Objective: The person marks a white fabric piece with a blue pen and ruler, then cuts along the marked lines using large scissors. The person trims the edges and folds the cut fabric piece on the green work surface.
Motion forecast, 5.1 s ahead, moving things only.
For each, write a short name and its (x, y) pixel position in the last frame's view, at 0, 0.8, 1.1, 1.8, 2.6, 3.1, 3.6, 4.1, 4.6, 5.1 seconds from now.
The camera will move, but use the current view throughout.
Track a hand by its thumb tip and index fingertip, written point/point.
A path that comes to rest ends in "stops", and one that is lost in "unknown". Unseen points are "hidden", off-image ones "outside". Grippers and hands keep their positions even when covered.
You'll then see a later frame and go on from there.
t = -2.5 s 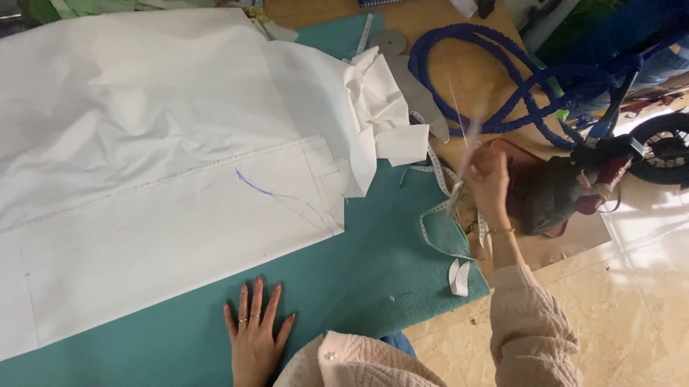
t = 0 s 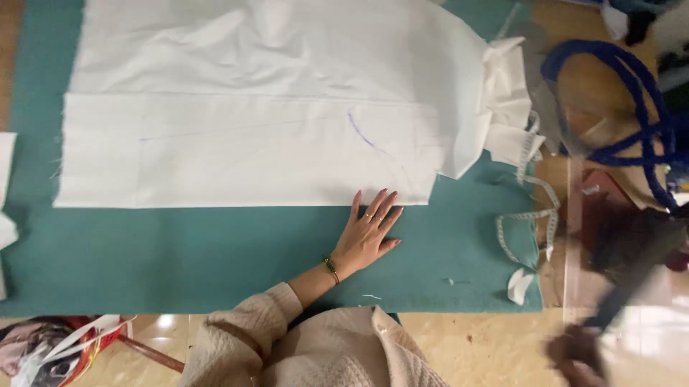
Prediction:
large black scissors: hidden (440, 269) (446, 264) (441, 264) (440, 263) (439, 246) (441, 240) (446, 225) (450, 206) (453, 197)
large white fabric sheet: (274, 97) (266, 111) (262, 115) (263, 119) (264, 120) (264, 119) (265, 121) (269, 119) (277, 122) (284, 124)
left hand: (400, 240)/(402, 207) (411, 214)/(413, 204) (417, 203)/(419, 195) (418, 203)/(418, 195) (414, 202)/(415, 198) (409, 199)/(416, 197) (407, 199)/(416, 196) (410, 197)/(417, 196) stops

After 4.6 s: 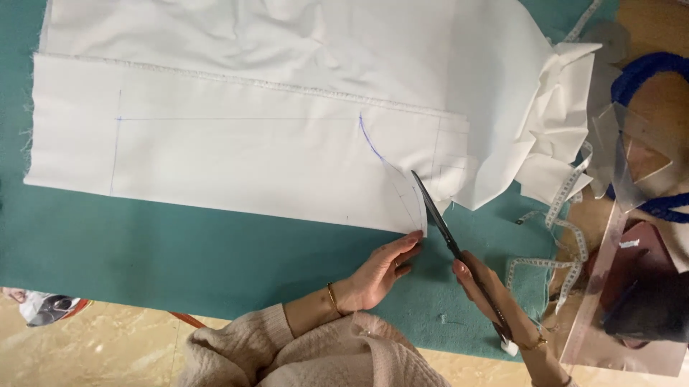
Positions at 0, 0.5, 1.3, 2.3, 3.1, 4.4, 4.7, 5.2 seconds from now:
large black scissors: (458, 254) (464, 232) (466, 211) (442, 201) (421, 201) (392, 194) (392, 195) (438, 171)
large white fabric sheet: (285, 99) (291, 102) (293, 103) (289, 99) (283, 97) (283, 90) (281, 90) (273, 85)
left hand: (413, 242)/(424, 233) (416, 243)/(423, 235) (415, 245)/(423, 234) (413, 241)/(425, 235) (372, 243)/(396, 251) (336, 252)/(366, 259) (338, 252)/(371, 258) (391, 191)/(387, 180)
right hand: (453, 271)/(456, 282) (459, 242)/(461, 238) (467, 222)/(472, 231) (437, 215)/(452, 224) (418, 213)/(431, 228) (386, 201)/(395, 225) (388, 201)/(396, 224) (442, 175)/(423, 185)

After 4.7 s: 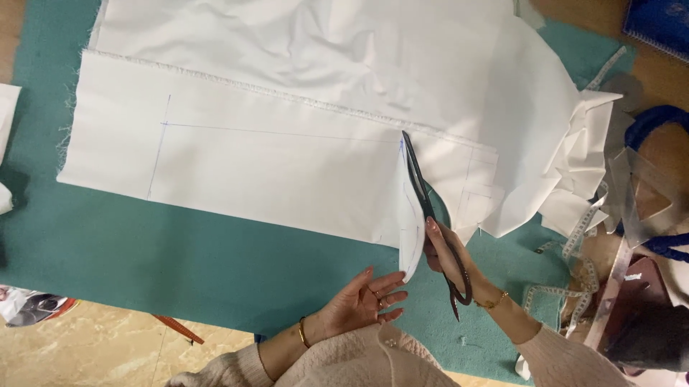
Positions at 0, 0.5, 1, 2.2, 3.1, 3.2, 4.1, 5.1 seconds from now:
large black scissors: (431, 217) (477, 197) (472, 149) (440, 137) (413, 132) (401, 131) (356, 123) (297, 120)
large white fabric sheet: (328, 108) (326, 102) (319, 91) (325, 97) (328, 92) (326, 92) (320, 80) (317, 71)
left hand: (372, 268)/(403, 276) (435, 214)/(431, 202) (441, 214)/(435, 166) stops
right hand: (428, 222)/(432, 245) (482, 201)/(459, 209) (482, 158)/(460, 159) (451, 153)/(446, 151) (416, 144)/(428, 144) (408, 144)/(418, 142) (362, 134)/(379, 132) (299, 131)/(324, 128)

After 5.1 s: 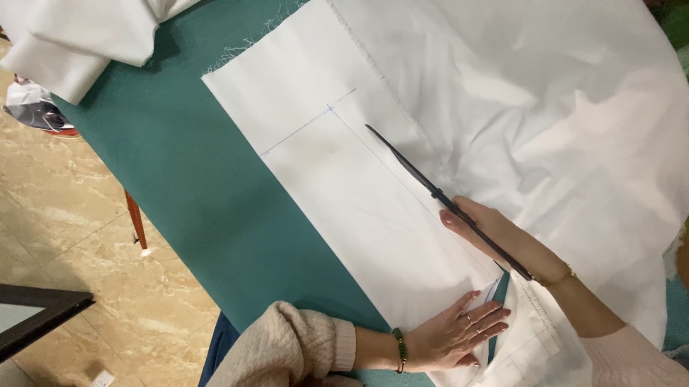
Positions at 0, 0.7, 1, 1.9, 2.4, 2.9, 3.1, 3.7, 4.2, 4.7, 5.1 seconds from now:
large black scissors: (447, 202) (424, 180) (422, 178) (430, 198) (480, 360) (269, 290) (229, 266) (180, 183) (182, 181) (200, 174) (212, 169)
large white fabric sheet: (479, 161) (478, 153) (481, 151) (484, 165) (466, 172) (439, 133) (439, 133) (448, 145) (444, 150) (444, 149) (453, 149)
left hand: (479, 367)/(509, 326) (478, 366)/(507, 326) (478, 368)/(507, 326) (477, 369)/(511, 329) (473, 379)/(491, 354) (187, 180)/(214, 161) (189, 133)/(231, 132) (212, 129)/(256, 137) (211, 129)/(258, 138) (214, 126)/(256, 138) (212, 123)/(256, 138)
right hand: (441, 213)/(464, 229) (415, 187)/(440, 205) (412, 184)/(442, 203) (422, 213)/(447, 227) outside (248, 310)/(251, 304) (213, 291)/(234, 273) (149, 187)/(188, 176) (160, 182)/(149, 188) (183, 173)/(170, 178) (198, 167)/(183, 183)

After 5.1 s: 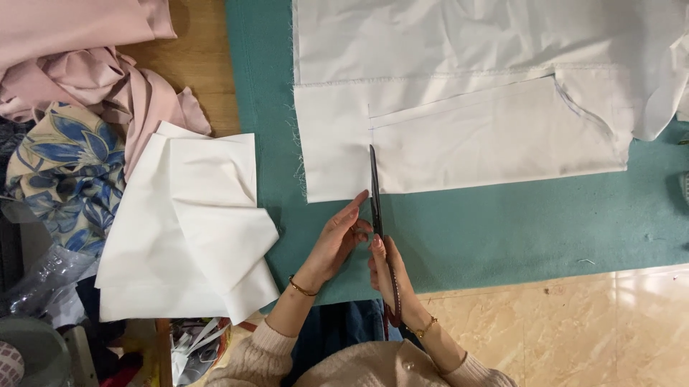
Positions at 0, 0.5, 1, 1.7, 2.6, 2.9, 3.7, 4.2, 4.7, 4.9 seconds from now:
large black scissors: (379, 231) (372, 210) (377, 196) (384, 199) (644, 267) outside outside outside stops
large white fabric sheet: (474, 59) (470, 54) (472, 56) (469, 43) (504, 26) (490, 12) (490, 12) (487, 2) outside outside
left hand: (356, 211)/(368, 192) (355, 209)/(366, 193) (353, 211)/(365, 194) (353, 209)/(365, 193) (344, 138)/(310, 109) (423, 145)/(421, 127) (436, 116)/(434, 106) (319, 126)/(320, 116) outside outside
right hand: (375, 238)/(376, 256) (373, 215)/(367, 240) (374, 203)/(371, 228) (373, 201)/(364, 226) (535, 246)/(528, 258) (609, 222)/(616, 223) (654, 140)/(660, 119) (596, 95)/(596, 80) (641, 20)/(646, 17) (664, 5)/outside

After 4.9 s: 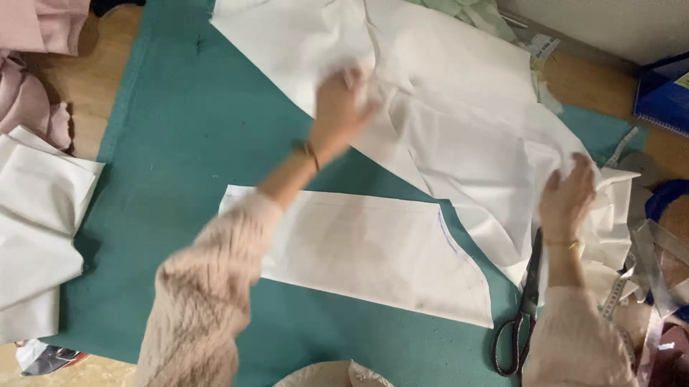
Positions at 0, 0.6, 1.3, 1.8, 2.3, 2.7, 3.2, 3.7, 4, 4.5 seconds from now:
large black scissors: (527, 302) (527, 302) (527, 302) (527, 302) (527, 302) (527, 302) (527, 302) (527, 302) (527, 302) (557, 346)
large white fabric sheet: (447, 108) (437, 88) (446, 106) stops
white sleeve-shaped fabric piece: (361, 249) (353, 249) (354, 250) (356, 249) (356, 244) (351, 253) (329, 381) (312, 248) (312, 247) (308, 243)
left hand: (375, 102)/(362, 79) (382, 212)/(381, 211) (383, 206)/(377, 202) (382, 212)/(377, 208) (364, 250)/(364, 253) (268, 244)/(280, 245) outside/(190, 372) (209, 195)/(201, 191) (221, 209)/(207, 191) (431, 339)/(440, 298)
right hand: (556, 174)/(567, 158) (537, 169)/(536, 163) (448, 247)/(447, 241) (448, 256)/(458, 245) (441, 273)/(431, 256) (440, 322)/(432, 310) outside (411, 192)/(419, 176) (486, 287)/(504, 274) (508, 359)/(534, 344)

